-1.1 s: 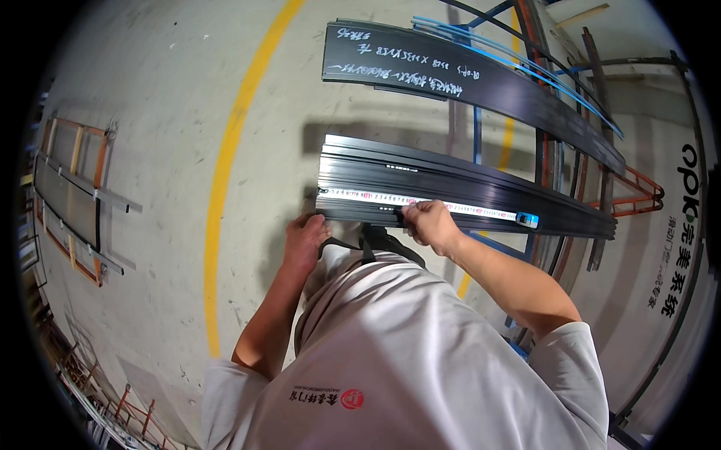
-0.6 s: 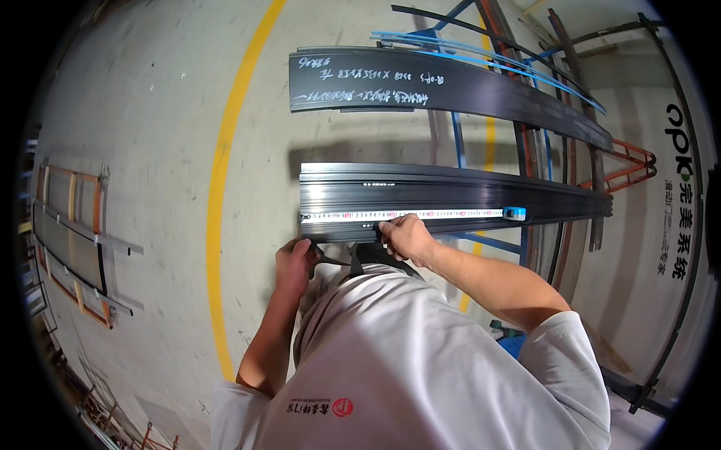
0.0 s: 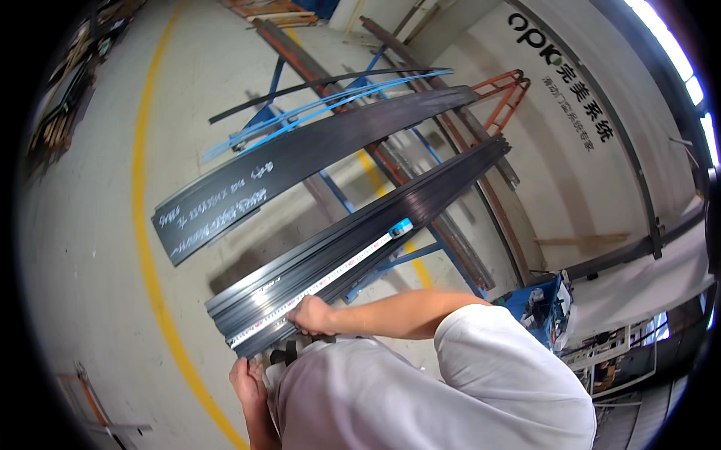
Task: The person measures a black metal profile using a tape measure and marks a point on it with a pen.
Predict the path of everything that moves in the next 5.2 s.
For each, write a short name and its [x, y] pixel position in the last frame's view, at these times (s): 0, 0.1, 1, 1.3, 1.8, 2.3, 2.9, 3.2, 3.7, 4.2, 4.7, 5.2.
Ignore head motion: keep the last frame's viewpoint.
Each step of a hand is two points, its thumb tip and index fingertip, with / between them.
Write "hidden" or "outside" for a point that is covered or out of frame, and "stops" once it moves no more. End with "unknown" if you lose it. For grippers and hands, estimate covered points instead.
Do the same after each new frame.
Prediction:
left hand: [241, 358]/[245, 362] [237, 360]/[240, 364] [238, 355]/[242, 363] [236, 356]/[242, 360] [260, 345]/[254, 338] [281, 334]/[276, 329] [286, 327]/[284, 323] [289, 324]/[287, 319] [295, 312]/[291, 313] [293, 324]/[289, 328] [287, 323]/[282, 326] [281, 319]/[279, 323]
right hand: [288, 317]/[297, 322] [286, 322]/[292, 315] [282, 317]/[285, 323] [289, 325]/[290, 318] [293, 327]/[296, 323] [291, 323]/[297, 314] [300, 324]/[300, 311] [288, 308]/[301, 307] [302, 312]/[303, 317] [292, 315]/[289, 316] [291, 312]/[287, 310] [296, 309]/[293, 308]

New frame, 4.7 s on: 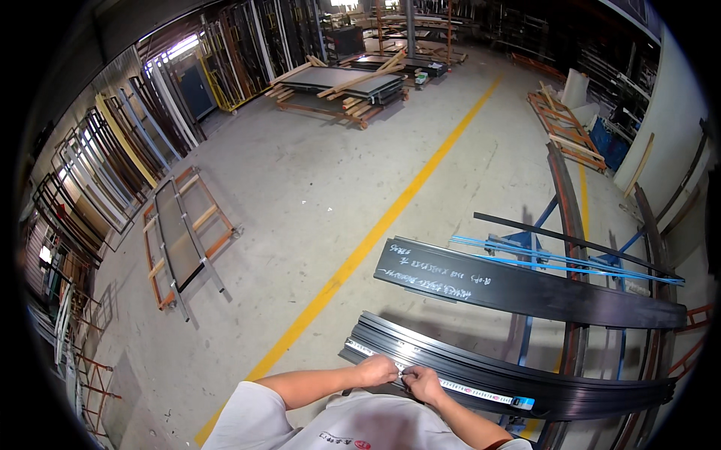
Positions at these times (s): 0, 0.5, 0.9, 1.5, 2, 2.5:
left hand: [394, 378]/[389, 377] [394, 373]/[390, 374] [390, 380]/[386, 379] [393, 366]/[395, 361] [346, 355]/[345, 359] [352, 361]/[359, 359]
right hand: [405, 377]/[404, 375] [409, 380]/[409, 378] [410, 375]/[409, 369] [403, 383]/[408, 381] [405, 385]/[411, 391] [407, 381]/[401, 390]

